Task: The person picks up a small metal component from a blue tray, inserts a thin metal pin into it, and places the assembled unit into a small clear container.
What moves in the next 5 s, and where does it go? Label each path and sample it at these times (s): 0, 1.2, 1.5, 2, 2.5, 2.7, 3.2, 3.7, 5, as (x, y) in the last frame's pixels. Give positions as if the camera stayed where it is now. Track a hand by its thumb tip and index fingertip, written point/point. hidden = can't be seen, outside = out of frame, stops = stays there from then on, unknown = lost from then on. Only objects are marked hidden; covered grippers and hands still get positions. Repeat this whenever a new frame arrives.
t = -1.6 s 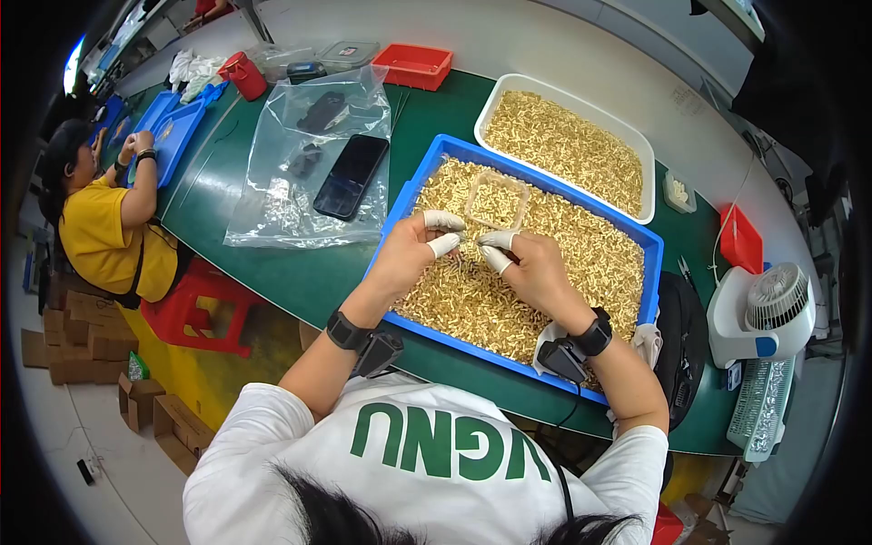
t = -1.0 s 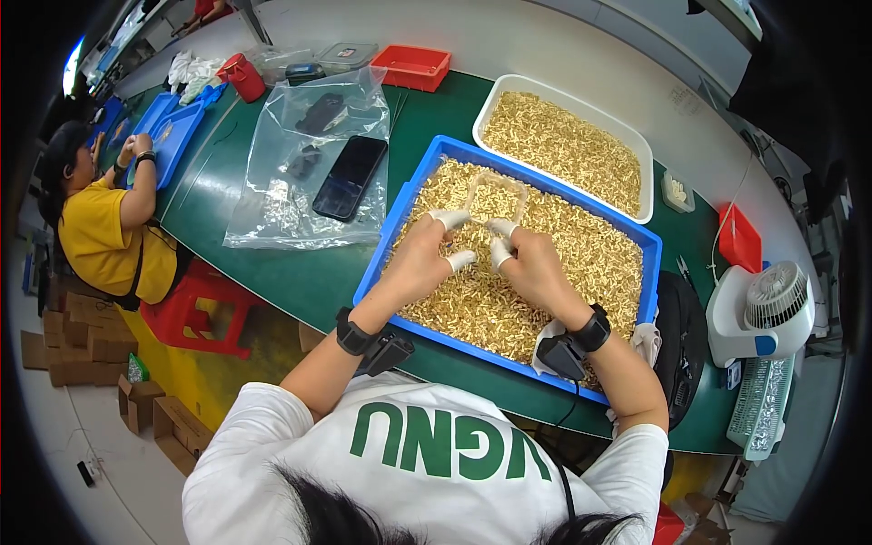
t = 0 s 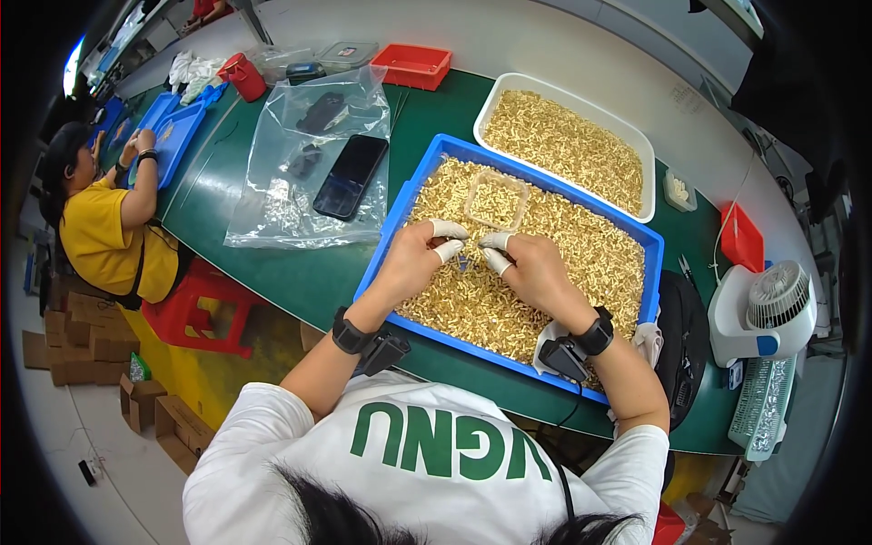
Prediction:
left hand: (457, 248)/(463, 235) (457, 245)/(456, 236) (458, 248)/(456, 238) (466, 255)/(468, 245) (453, 235)/(461, 227) (450, 235)/(458, 226) (451, 233)/(455, 217) (458, 244)/(463, 216) (457, 253)/(464, 244)
right hand: (490, 254)/(485, 244) (489, 254)/(483, 239) (488, 258)/(483, 246) (488, 257)/(482, 247) (499, 239)/(490, 220) (515, 227)/(507, 210) (515, 243)/(507, 230) (490, 252)/(481, 243) (501, 247)/(491, 233)

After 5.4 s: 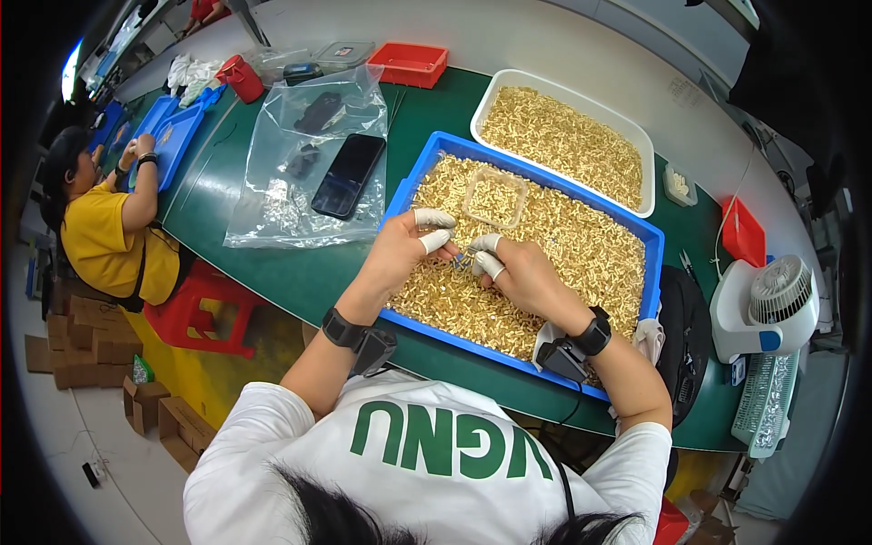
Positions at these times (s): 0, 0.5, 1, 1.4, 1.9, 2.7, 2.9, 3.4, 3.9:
left hand: (445, 232)/(451, 221) (454, 242)/(462, 230) (462, 284)/(474, 262) (459, 252)/(464, 243) (453, 239)/(461, 232) (452, 261)/(456, 243) (457, 278)/(455, 263) (454, 282)/(458, 267) (451, 238)/(456, 221)
right hand: (483, 258)/(474, 250) (483, 257)/(475, 251) (513, 231)/(509, 208) (501, 243)/(489, 232) (485, 256)/(475, 248) (505, 229)/(501, 210) (502, 232)/(496, 209) (509, 225)/(500, 205) (484, 253)/(473, 243)

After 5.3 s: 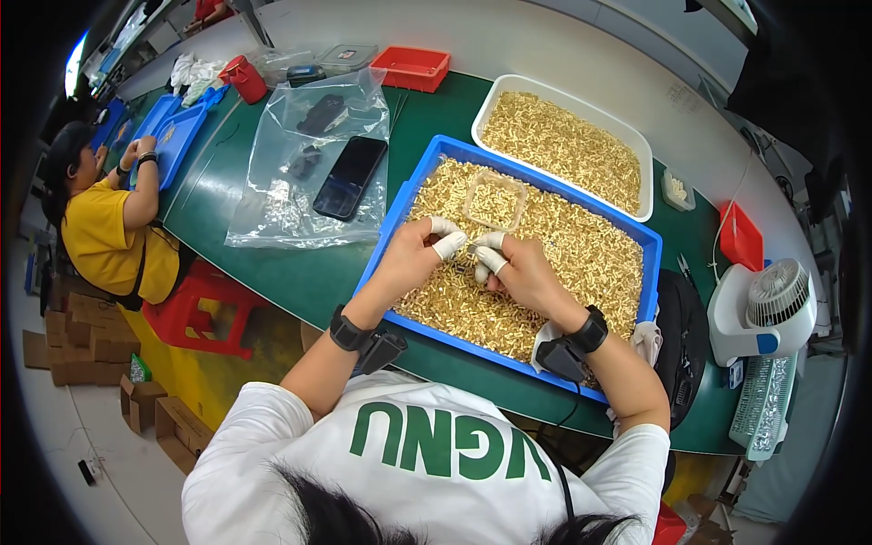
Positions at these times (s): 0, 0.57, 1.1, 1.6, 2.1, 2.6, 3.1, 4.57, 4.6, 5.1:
left hand: (458, 246)/(459, 237) (463, 257)/(466, 244) (454, 239)/(455, 225) (461, 244)/(466, 241) (468, 248)/(460, 253) (437, 277)/(435, 259) (445, 257)/(453, 249) (451, 249)/(457, 242) (451, 252)/(456, 245) (430, 259)/(437, 238)
right hand: (483, 250)/(473, 253) (475, 259)/(471, 271) (479, 253)/(472, 257) (476, 263)/(474, 256) (505, 225)/(503, 223) (519, 213)/(516, 206) (479, 266)/(470, 254) (485, 259)/(480, 246) (484, 261)/(479, 248) (496, 240)/(489, 231)

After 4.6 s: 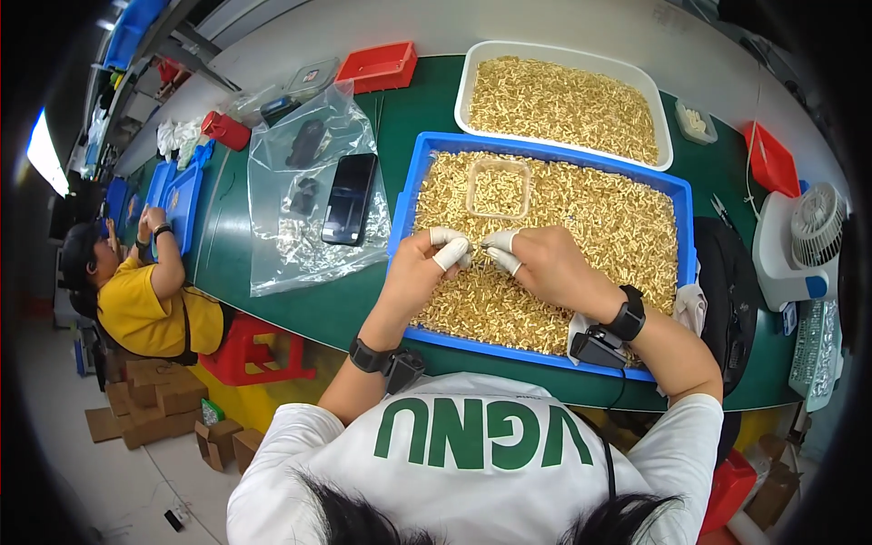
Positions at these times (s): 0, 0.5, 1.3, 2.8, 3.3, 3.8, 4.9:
left hand: (464, 254)/(469, 245) (447, 264)/(449, 241) (459, 253)/(463, 243) (456, 251)/(458, 250) (441, 242)/(441, 230) (475, 250)/(472, 217) (458, 247)/(465, 238)
right hand: (500, 257)/(491, 245) (510, 230)/(501, 220) (495, 261)/(488, 253) (488, 268)/(486, 257) (476, 260)/(477, 249) (493, 256)/(491, 251) (504, 245)/(493, 232)

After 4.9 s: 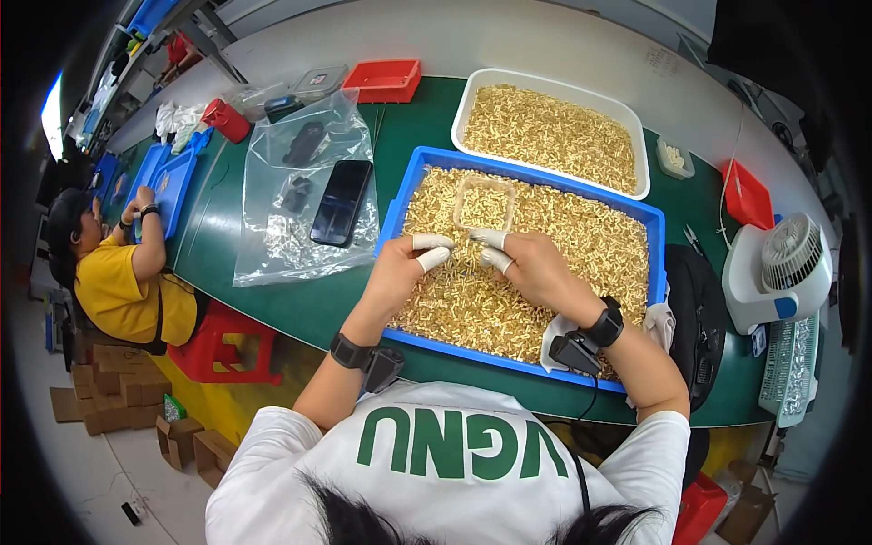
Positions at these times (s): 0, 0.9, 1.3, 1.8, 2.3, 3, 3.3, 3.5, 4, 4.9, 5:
small gold metal component: (458, 245) (463, 263) hidden hidden hidden hidden hidden hidden hidden hidden hidden
left hand: (443, 255)/(450, 248) (458, 269)/(464, 244) (457, 299)/(459, 282) (442, 260)/(444, 241) (448, 274)/(450, 242) (458, 276)/(461, 239) (455, 288)/(462, 269) (451, 295)/(456, 283) (434, 257)/(436, 245) (454, 265)/(454, 247) (455, 279)/(455, 259)
right hand: (487, 256)/(478, 243) (475, 273)/(470, 263) (505, 242)/(497, 218) (478, 268)/(470, 258) (479, 274)/(471, 263) (473, 277)/(466, 270) (503, 235)/(495, 222) (499, 242)/(489, 230) (475, 268)/(465, 261) (478, 252)/(465, 246) (494, 236)/(484, 225)

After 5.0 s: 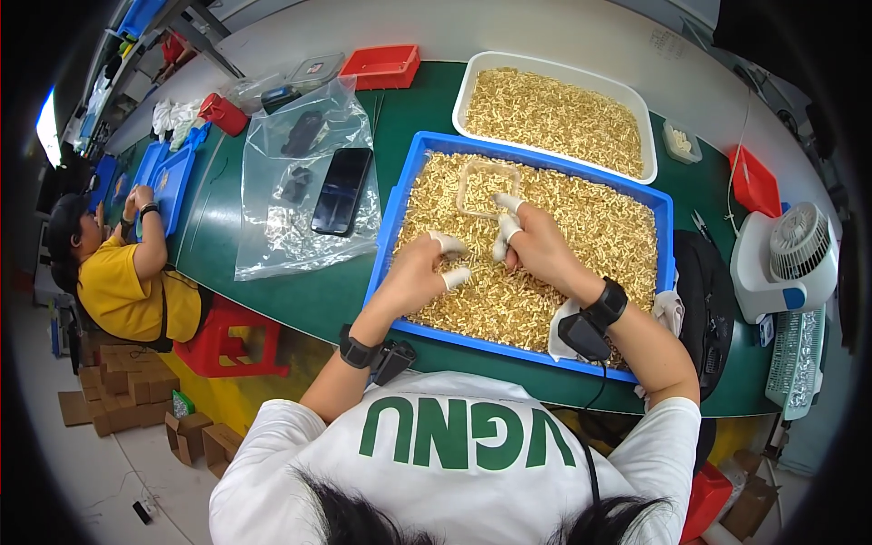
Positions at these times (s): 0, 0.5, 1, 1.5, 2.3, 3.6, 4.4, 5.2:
left hand: (458, 267)/(457, 247) (450, 262)/(451, 250) (436, 247)/(438, 234) (462, 257)/(459, 240) (439, 248)/(440, 234) (436, 241)/(436, 218) (458, 273)/(460, 247) (449, 242)/(448, 231)
right hand: (497, 222)/(486, 212) (483, 249)/(471, 239) (475, 260)/(465, 251) (483, 237)/(471, 227) (475, 259)/(463, 251) (471, 257)/(461, 253) (496, 223)/(485, 210) (482, 253)/(475, 240)

